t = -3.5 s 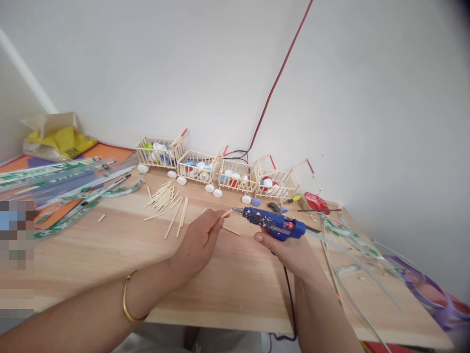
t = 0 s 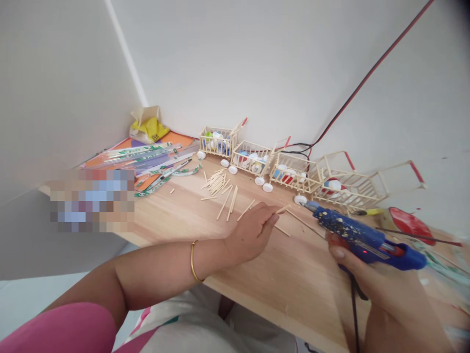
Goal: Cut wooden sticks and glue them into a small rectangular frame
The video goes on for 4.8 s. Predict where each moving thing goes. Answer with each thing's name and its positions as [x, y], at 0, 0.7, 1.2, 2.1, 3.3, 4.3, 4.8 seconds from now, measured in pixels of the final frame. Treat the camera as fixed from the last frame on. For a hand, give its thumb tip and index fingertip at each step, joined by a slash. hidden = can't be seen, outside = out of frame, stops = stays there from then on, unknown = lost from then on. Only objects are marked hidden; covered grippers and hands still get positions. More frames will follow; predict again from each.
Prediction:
blue hot glue gun: [363, 241] [360, 237] [355, 236] [356, 236] [349, 234] [353, 236] [345, 236]
right hand: [329, 246]/[334, 240] [327, 242]/[336, 247] [324, 241]/[336, 247] [325, 240]/[327, 239] [322, 236]/[320, 232] [324, 236]/[320, 230] [319, 240]/[324, 239]

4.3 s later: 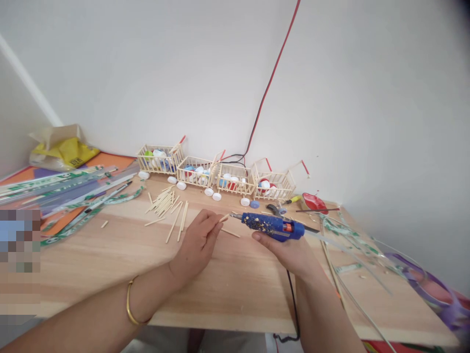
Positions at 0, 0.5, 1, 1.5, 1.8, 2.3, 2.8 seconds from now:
blue hot glue gun: [273, 227] [269, 228] [268, 240] [268, 253] [260, 266] [234, 243] [230, 244]
short wooden stick: [224, 218] [222, 216] [209, 206] [223, 232] [217, 256] [182, 233] hidden
left hand: [221, 225]/[231, 220] [219, 223]/[228, 217] [215, 212]/[219, 206] [237, 245]/[235, 237] [232, 267]/[229, 262] [182, 234]/[185, 235] [188, 234]/[191, 236]

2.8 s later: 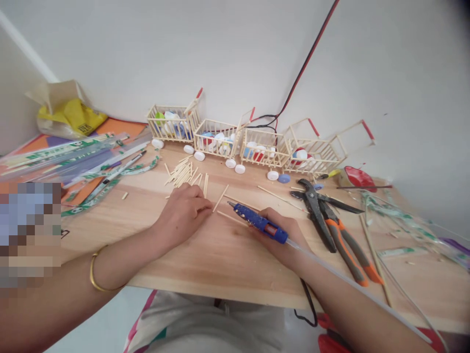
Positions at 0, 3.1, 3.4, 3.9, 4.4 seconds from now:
blue hot glue gun: [259, 222] [340, 212] [340, 211] [330, 213] [317, 214]
short wooden stick: hidden hidden hidden [280, 215] [291, 221]
right hand: [253, 227]/[257, 227] [311, 217]/[312, 219] [311, 218]/[311, 218] [304, 223]/[301, 222] [295, 227]/[292, 231]

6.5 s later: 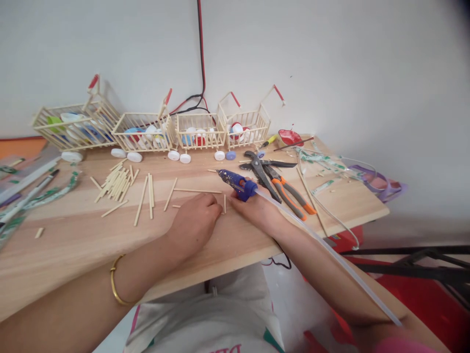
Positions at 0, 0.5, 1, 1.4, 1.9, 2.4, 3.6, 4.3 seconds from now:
blue hot glue gun: [238, 183] [234, 186] [231, 188] [230, 190] [228, 191] hidden [235, 186] [255, 169]
long wooden stick: [177, 207] [178, 205] [178, 206] [178, 205] [178, 205] [178, 207] [177, 208] [213, 213]
long wooden stick: [198, 191] [198, 191] [198, 191] [198, 191] [198, 191] [198, 191] [198, 191] [218, 193]
left hand: [216, 213]/[219, 215] [218, 213]/[220, 215] [219, 211]/[220, 214] [219, 211]/[221, 214] [219, 211]/[221, 213] [220, 212]/[219, 214] [219, 213]/[220, 215] [212, 190]/[211, 195]

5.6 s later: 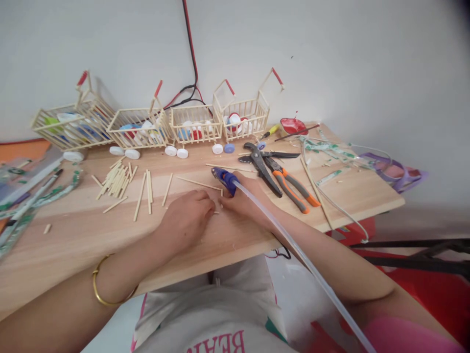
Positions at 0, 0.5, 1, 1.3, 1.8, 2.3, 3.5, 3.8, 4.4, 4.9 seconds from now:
blue hot glue gun: [226, 179] [226, 179] [247, 171] [262, 205] [259, 204] [260, 203] [263, 200] [261, 202] [252, 176] [234, 174]
long wooden stick: [216, 213] [220, 209] [220, 209] [220, 209] [175, 200] [175, 200] [174, 200] [174, 201] [175, 205] [174, 206]
right hand: [224, 197]/[229, 190] [222, 198]/[229, 191] [236, 186]/[241, 190] [255, 218]/[252, 211] [251, 221]/[242, 207] [250, 219]/[244, 207] [253, 218]/[247, 207] [252, 218]/[246, 206] [243, 190]/[242, 188] [229, 188]/[227, 184]

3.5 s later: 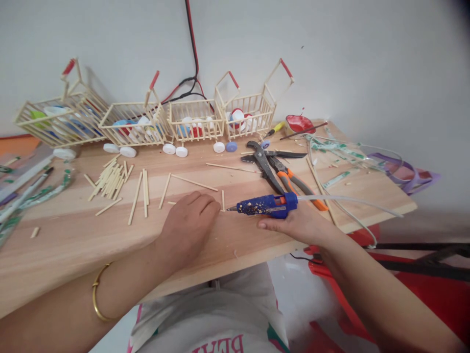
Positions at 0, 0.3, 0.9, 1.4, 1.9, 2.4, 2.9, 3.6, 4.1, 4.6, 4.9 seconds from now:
blue hot glue gun: [268, 205] [266, 206] [256, 178] [236, 175] [230, 181] [228, 182] stops
right hand: [256, 224]/[250, 212] [255, 224]/[249, 211] [246, 193]/[245, 190] [231, 190]/[228, 185] [229, 196]/[230, 191] [230, 196]/[233, 194] [230, 194]/[234, 193] [229, 196]/[232, 195] stops

